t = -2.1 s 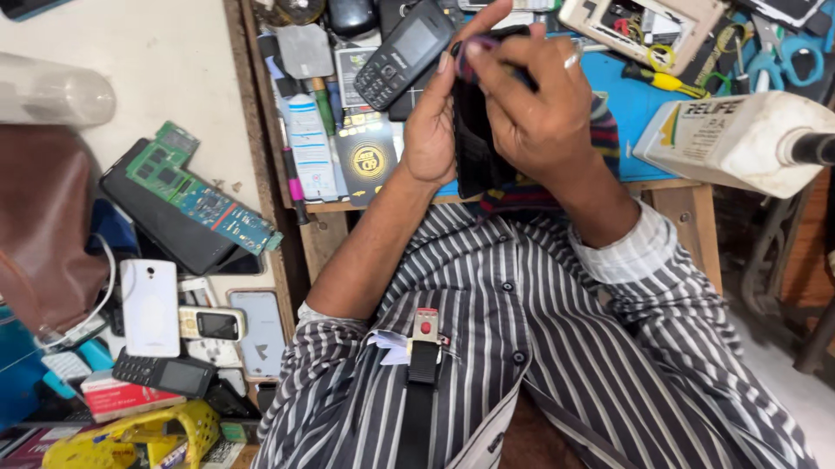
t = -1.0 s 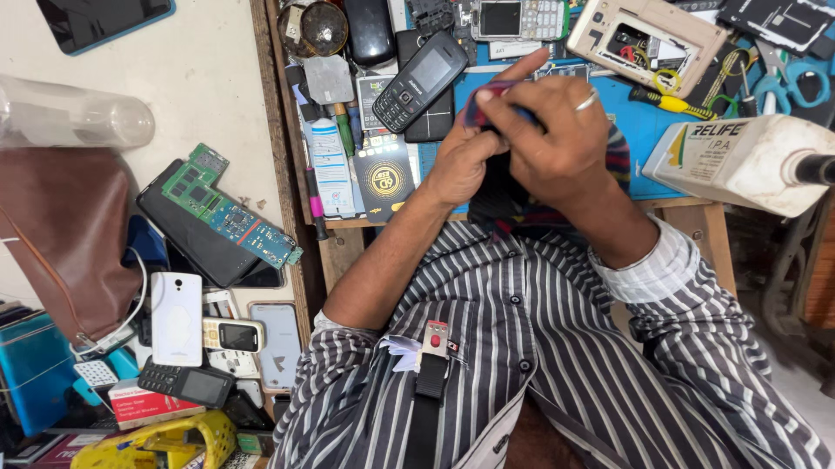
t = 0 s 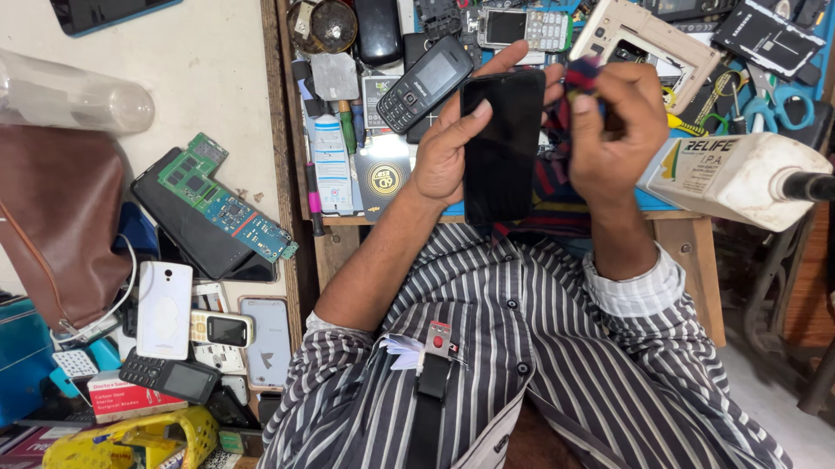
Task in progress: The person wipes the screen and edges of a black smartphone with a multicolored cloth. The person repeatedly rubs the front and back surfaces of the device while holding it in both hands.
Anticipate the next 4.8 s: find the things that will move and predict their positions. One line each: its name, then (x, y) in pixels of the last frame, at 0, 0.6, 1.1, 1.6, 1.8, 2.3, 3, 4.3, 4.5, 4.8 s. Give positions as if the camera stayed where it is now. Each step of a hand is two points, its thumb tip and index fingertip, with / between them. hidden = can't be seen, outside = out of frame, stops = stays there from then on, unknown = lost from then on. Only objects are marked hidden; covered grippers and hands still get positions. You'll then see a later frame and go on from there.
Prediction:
black smartphone: (501, 146) (503, 146) (495, 134) (471, 131) (477, 132) (477, 107) (476, 120) (466, 132) (479, 109) (483, 128)
multicolored striped cloth: (561, 156) (548, 187) (550, 189) (554, 160) (558, 159) (554, 166) (534, 182) (524, 176) (550, 175) (556, 182)
left hand: (491, 112)/(521, 50) (493, 106)/(519, 56) (474, 80)/(507, 62) (427, 69)/(476, 73) (441, 70)/(481, 70) (452, 89)/(472, 32) (446, 100)/(490, 57) (447, 98)/(496, 47) (450, 92)/(502, 36) (463, 106)/(511, 65)
right hand: (578, 91)/(587, 74) (547, 104)/(538, 91) (529, 138)/(516, 129) (497, 202)/(492, 193) (496, 190)/(492, 187) (454, 214)/(466, 181) (510, 156)/(502, 120) (481, 199)/(505, 107) (450, 229)/(453, 158) (464, 220)/(497, 117)

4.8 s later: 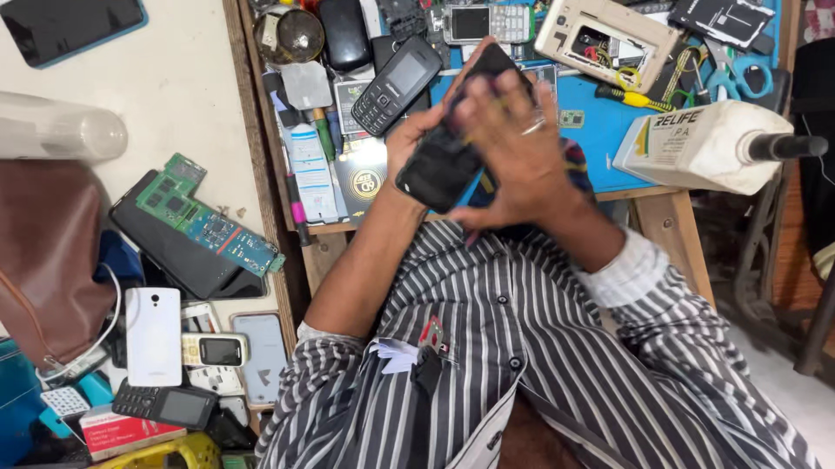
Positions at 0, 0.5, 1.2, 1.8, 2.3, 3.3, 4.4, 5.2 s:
black smartphone: (459, 130) (464, 128) (468, 129) (470, 133) (475, 141) (467, 145) (470, 149) (440, 129)
multicolored striped cloth: (535, 176) (535, 178) (536, 181) (506, 182) (504, 153) (503, 155) (509, 141) (519, 184)
left hand: (437, 110)/(481, 68) (437, 114)/(481, 80) (439, 109)/(475, 88) (439, 118)/(481, 85) (446, 117)/(482, 86) (439, 126)/(475, 98) (430, 148)/(484, 100) (394, 153)/(445, 64)
right hand: (450, 221)/(472, 119) (443, 265)/(436, 168) (449, 250)/(446, 154) (463, 244)/(463, 153) (471, 207)/(493, 109) (459, 220)/(468, 115) (476, 196)/(511, 102) (544, 189)/(527, 187)

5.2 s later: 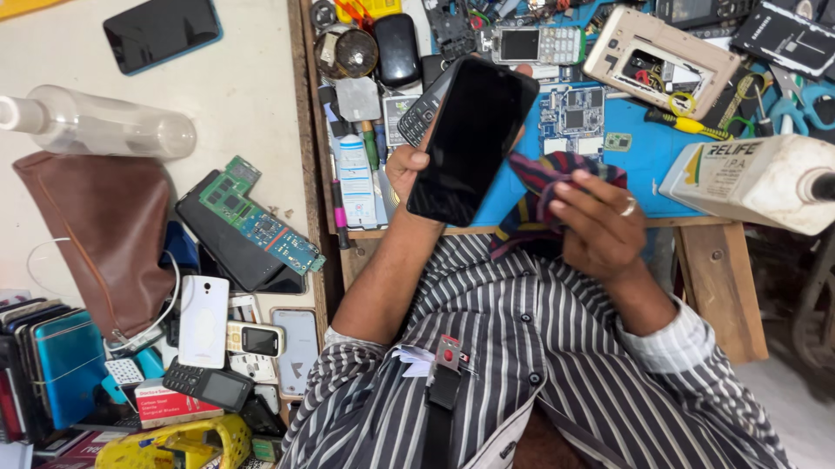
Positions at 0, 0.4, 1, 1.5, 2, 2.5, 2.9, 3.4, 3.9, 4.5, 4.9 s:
black smartphone: (471, 141) (471, 142) (491, 150) (500, 153) (508, 155) (495, 151) (503, 158) (502, 168) (500, 170) (496, 170) (515, 173)
multicolored striped cloth: (548, 198) (552, 195) (559, 182) (549, 186) (555, 187) (552, 199) (548, 190) (551, 198) (557, 201) (570, 181) (596, 171)
left hand: (424, 163)/(480, 77) (413, 159)/(468, 81) (439, 169)/(501, 87) (458, 172)/(506, 94) (465, 172)/(509, 104) (452, 163)/(494, 102) (457, 177)/(504, 109) (451, 178)/(504, 118) (456, 177)/(511, 129) (447, 181)/(512, 117) (465, 183)/(532, 114)
right hand: (574, 205)/(555, 202) (606, 203)/(597, 185) (601, 128)/(610, 112) (575, 125)/(571, 105) (580, 120)/(579, 100) (554, 148)/(549, 133) (578, 131)/(575, 110) (578, 137)/(572, 122) (584, 144)/(576, 141) (608, 127)/(615, 114) (637, 110)/(642, 98)

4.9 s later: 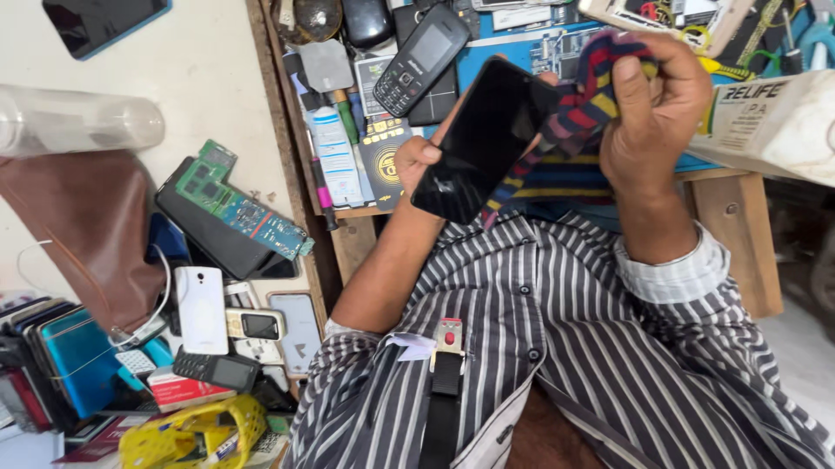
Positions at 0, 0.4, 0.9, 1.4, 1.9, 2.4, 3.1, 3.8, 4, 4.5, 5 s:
black smartphone: (484, 141) (473, 149) (477, 152) (480, 141) (483, 144) (479, 136) (477, 155) (458, 186) (463, 176) (469, 185) (456, 145)
multicolored striped cloth: (574, 130) (528, 142) (519, 134) (534, 148) (540, 166) (531, 150) (560, 124) (540, 176) (553, 175) (547, 181) (546, 149)
left hand: (429, 158)/(500, 69) (440, 164)/(494, 87) (452, 160)/(498, 92) (459, 166)/(495, 85) (460, 170)/(496, 83) (439, 160)/(491, 68) (434, 171)/(505, 88) (448, 179)/(500, 123) (441, 174)/(502, 128) (441, 181)/(519, 121) (408, 150)/(491, 70)
right hand: (617, 57)/(623, 42) (521, 89)/(511, 68) (506, 114)/(496, 94) (503, 112)/(497, 100) (498, 123)/(491, 110) (517, 112)/(519, 104) (571, 61)/(571, 48) (523, 147)/(515, 128) (533, 148)/(527, 122) (543, 115)/(548, 98) (565, 59)/(574, 54)

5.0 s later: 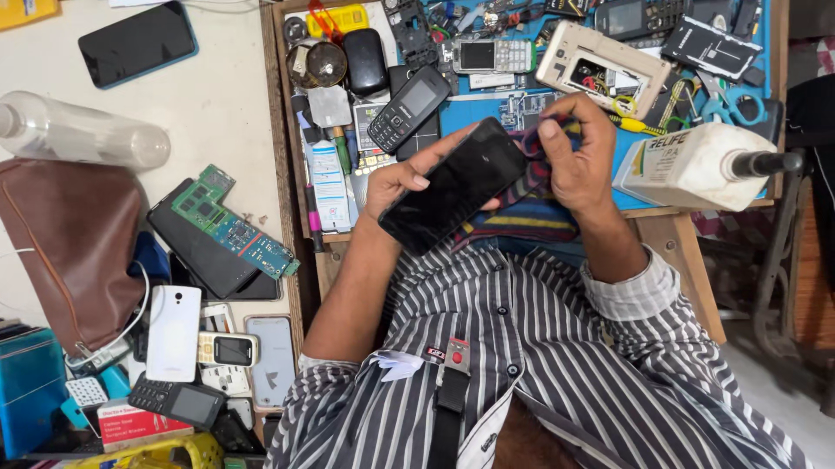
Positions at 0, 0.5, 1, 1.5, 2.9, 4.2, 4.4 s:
black smartphone: (454, 186) (431, 160) (415, 155) (470, 125) (480, 155) (479, 171) (484, 166)
multicolored striped cloth: (528, 195) (495, 204) (569, 188) hidden (552, 257) (523, 226) (525, 239)
left hand: (415, 186)/(483, 132) (382, 182)/(441, 94) (371, 187)/(421, 89) (441, 123)/(473, 94) (454, 139)/(494, 107) (453, 142)/(483, 122) (458, 141)/(481, 117)
right hand: (541, 126)/(549, 123) (492, 238)/(504, 189) (613, 170)/(624, 155) (240, 91)/(270, 102) (548, 179)/(550, 171) (448, 261)/(474, 152) (453, 238)/(504, 129)

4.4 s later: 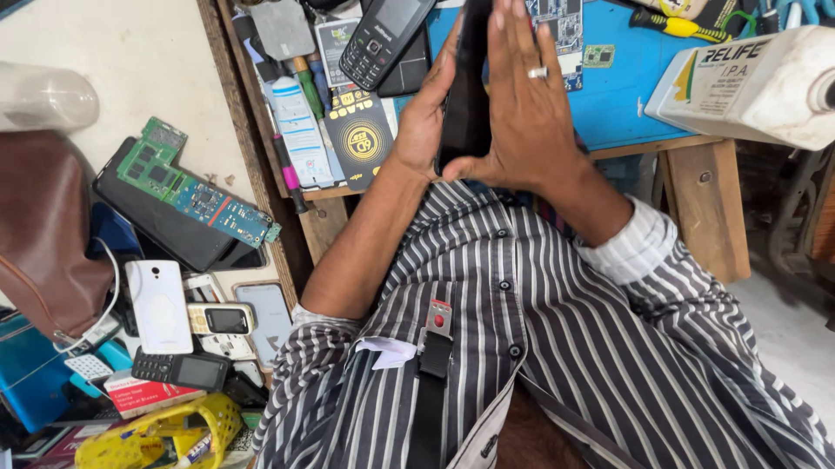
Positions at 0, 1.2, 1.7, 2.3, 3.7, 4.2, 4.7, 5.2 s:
black smartphone: (476, 81) (476, 73) (474, 75) (473, 75) (448, 66) (436, 54) (455, 51) (430, 35)
multicolored striped cloth: (528, 176) (534, 167) (514, 138) (502, 132) (480, 119) (459, 149) (466, 146) (481, 147)
left hand: (442, 49)/(471, 9) (434, 49)/outside (431, 45)/outside (420, 43)/outside (421, 23)/outside (380, 8)/outside outside outside
right hand: (442, 179)/(502, 26) (450, 187)/(487, 39) (434, 207)/(461, 56) (442, 202)/(452, 50) (441, 181)/(475, 35) (435, 222)/(428, 109) (434, 220)/(434, 102) (426, 236)/(421, 124)

